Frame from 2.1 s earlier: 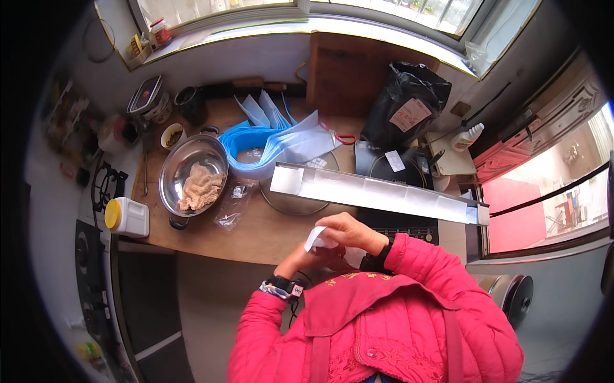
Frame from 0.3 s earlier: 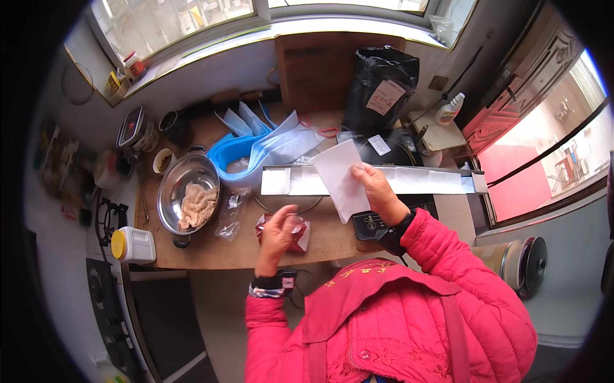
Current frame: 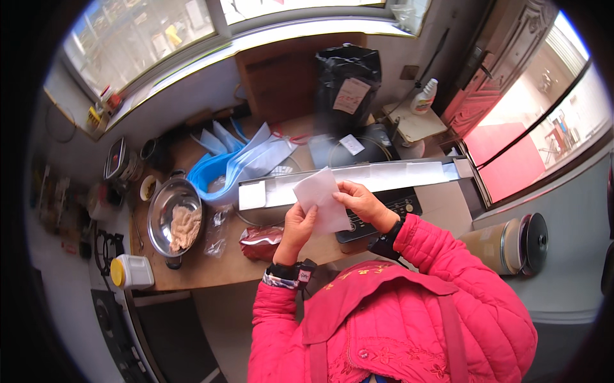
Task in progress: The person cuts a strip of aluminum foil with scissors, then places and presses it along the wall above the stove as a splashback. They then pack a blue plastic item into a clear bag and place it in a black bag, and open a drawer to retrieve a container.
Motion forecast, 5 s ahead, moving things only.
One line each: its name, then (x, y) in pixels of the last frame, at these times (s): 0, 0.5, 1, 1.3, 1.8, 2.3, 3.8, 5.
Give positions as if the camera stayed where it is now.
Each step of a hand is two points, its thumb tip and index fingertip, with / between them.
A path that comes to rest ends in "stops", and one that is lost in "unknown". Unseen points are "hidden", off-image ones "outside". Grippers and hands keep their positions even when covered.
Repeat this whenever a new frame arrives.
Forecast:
white paper sheet: (321, 201) (404, 206) (445, 171) (444, 170) (450, 170) (446, 176) (439, 175) (423, 175)
long metal tray: (360, 179) (360, 179) (360, 179) (360, 179) (360, 179) (360, 179) (372, 190) (359, 188)
left hand: (316, 207)/(317, 196) (390, 205)/(386, 190) (425, 171)/(428, 159) (422, 170)/(425, 159) (434, 171)/(435, 166) (441, 178)/(440, 168) (439, 182)/(441, 177) (445, 190)/(442, 176)
right hand: (335, 195)/(326, 192) (416, 190)/(410, 186) (457, 175)/(458, 168) (460, 172)/(457, 170) (460, 175)/(458, 172) (466, 177)/(467, 169) (459, 184)/(459, 172) (457, 185)/(456, 173)

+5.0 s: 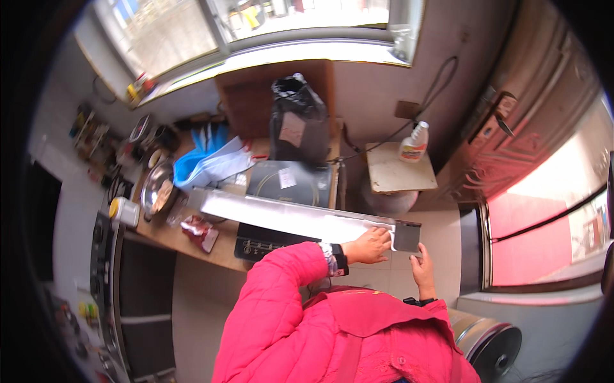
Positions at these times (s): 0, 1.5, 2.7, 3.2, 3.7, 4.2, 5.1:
red-handled scissors: (257, 158) (257, 158) (246, 146) (289, 191) (343, 235) (343, 241) (344, 250)
long metal tray: (305, 220) (306, 222) (290, 222) (309, 223) stops
left hand: (385, 259)/(389, 242) (375, 247)/(377, 239) (251, 153)/(252, 149) (285, 203)/(287, 197) (332, 245)/(338, 242) (331, 245)/(348, 237) (351, 257)/(358, 255)
right hand: (411, 258)/(418, 244) (415, 258)/(423, 245) (318, 208)/(318, 204) (326, 200)/(324, 194) (372, 242)/(368, 244) (377, 246)/(375, 248) (351, 229)/(350, 232)

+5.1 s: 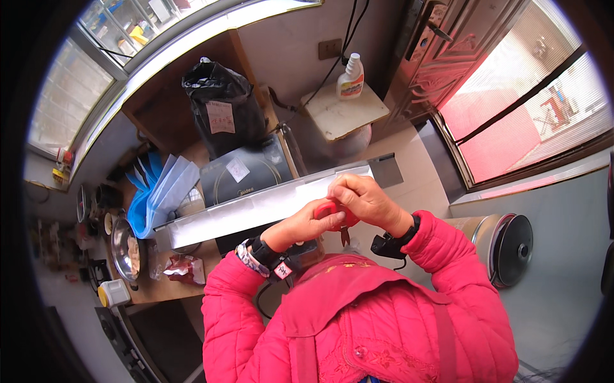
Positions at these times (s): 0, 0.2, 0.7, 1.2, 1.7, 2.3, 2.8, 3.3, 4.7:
white paper sheet: (331, 183) (331, 183) (331, 183) (331, 183) (350, 186) stops
red-handled scissors: (342, 220) (340, 228) (344, 222) (336, 196) (359, 192) (365, 185) (363, 183) (350, 203) (344, 200)
left hand: (346, 220)/(351, 214) (348, 219)/(353, 215) (355, 220)/(357, 221) (320, 173)/(335, 180) (328, 194)/(339, 187) (331, 198)/(339, 190) (327, 198)/(337, 189) (318, 205)/(322, 189) (324, 200)/(336, 191)
right hand: (333, 192)/(333, 195) (331, 210)/(328, 204) (349, 191)/(344, 189) (342, 221)/(340, 225) (354, 211)/(349, 213) (355, 200)/(349, 200) (348, 199)/(341, 202) (357, 227)/(354, 237) (347, 213)/(338, 217)

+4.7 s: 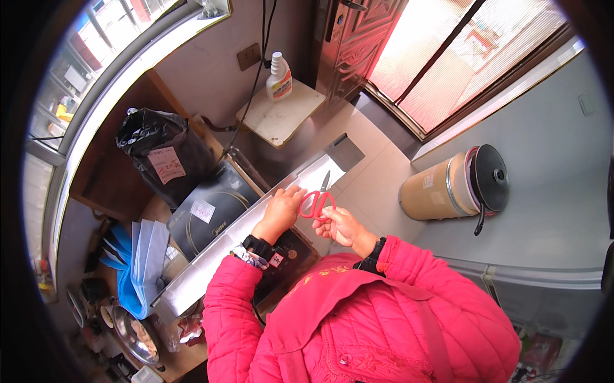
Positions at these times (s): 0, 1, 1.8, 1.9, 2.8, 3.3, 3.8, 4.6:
red-handled scissors: (319, 197) (322, 188) (323, 180) stops
right hand: (325, 208)/(318, 216) (325, 201)/(321, 207) (324, 192)/(321, 195) stops

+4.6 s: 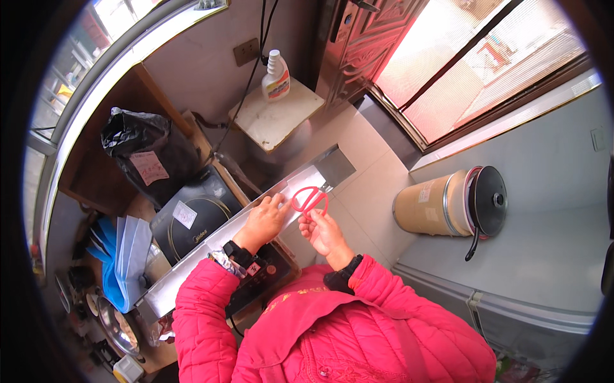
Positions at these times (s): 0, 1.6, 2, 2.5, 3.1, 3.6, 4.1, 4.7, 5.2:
white paper sheet: (299, 190) (292, 187) (292, 187) (292, 187) (293, 211) stops
red-handled scissors: (315, 197) (339, 222) (308, 208) (329, 142) (319, 123) (309, 125) (308, 131) (303, 145) (302, 151)
long metal tray: (237, 233) (237, 233) (237, 233) (237, 233) (261, 233) stops
left hand: (280, 215)/(288, 205) (315, 218)/(313, 202) (276, 205)/(282, 203) (311, 173)/(314, 168) (309, 203)/(301, 201) (308, 201)/(300, 199) unknown
right hand: (313, 211)/(309, 212) (358, 228)/(356, 234) (349, 212)/(324, 188) (343, 120)/(329, 122) (322, 114)/(315, 117) (312, 118)/(304, 120) (311, 127)/(305, 129) (301, 141)/(299, 145) (299, 149)/(298, 150)

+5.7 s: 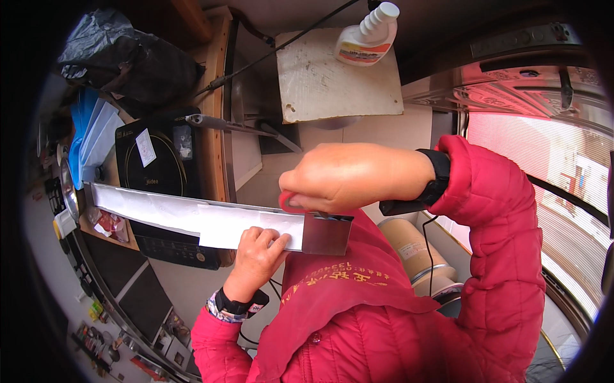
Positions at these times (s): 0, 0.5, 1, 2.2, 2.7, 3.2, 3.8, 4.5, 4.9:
white paper sheet: (251, 225) (251, 225) (250, 226) (244, 229) (248, 230) (247, 234) (245, 236) (248, 231) (244, 231)
red-handled scissors: (294, 203) (298, 200) (294, 205) (290, 224) (301, 217) (270, 222) (282, 228) (275, 223) (285, 227)
long metal tray: (211, 218) (210, 218) (210, 218) (205, 218) (203, 214) (197, 209) (186, 207) (196, 206) (194, 207)
left hand: (283, 251)/(286, 239) (294, 252)/(301, 234) (293, 253)/(300, 232) (287, 242)/(289, 229) (249, 226)/(246, 215) (245, 225)/(239, 213) (246, 218)/(243, 202) (247, 215)/(243, 203) (249, 211)/(246, 206)
right hand: (298, 206)/(301, 193) (295, 198)/(302, 189) (292, 205)/(300, 193) (297, 229)/(307, 213) (300, 214)/(304, 204) (278, 223)/(274, 216) (285, 228)/(290, 220) (285, 227)/(281, 218) (291, 224)/(292, 218)

